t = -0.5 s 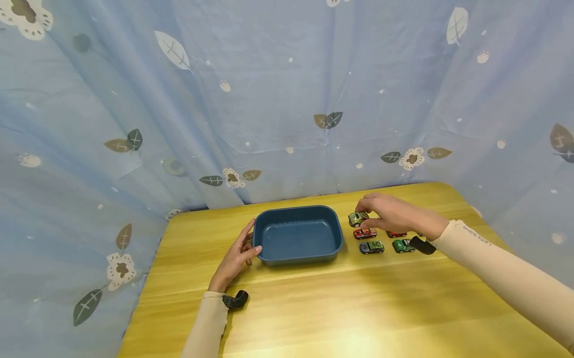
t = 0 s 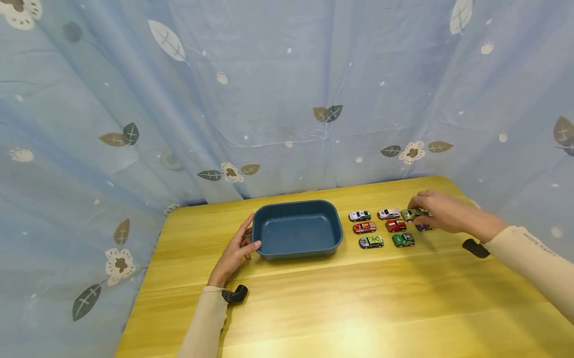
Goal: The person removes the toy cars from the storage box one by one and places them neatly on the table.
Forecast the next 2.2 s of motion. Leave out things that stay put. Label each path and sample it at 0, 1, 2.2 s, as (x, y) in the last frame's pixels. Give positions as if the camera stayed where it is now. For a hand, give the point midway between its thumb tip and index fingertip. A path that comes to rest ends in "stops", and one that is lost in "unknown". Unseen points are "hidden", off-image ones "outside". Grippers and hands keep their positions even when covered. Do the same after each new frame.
olive green toy car: (413, 214) (433, 238) (436, 238)
right hand: (407, 217) (431, 240) (433, 239)

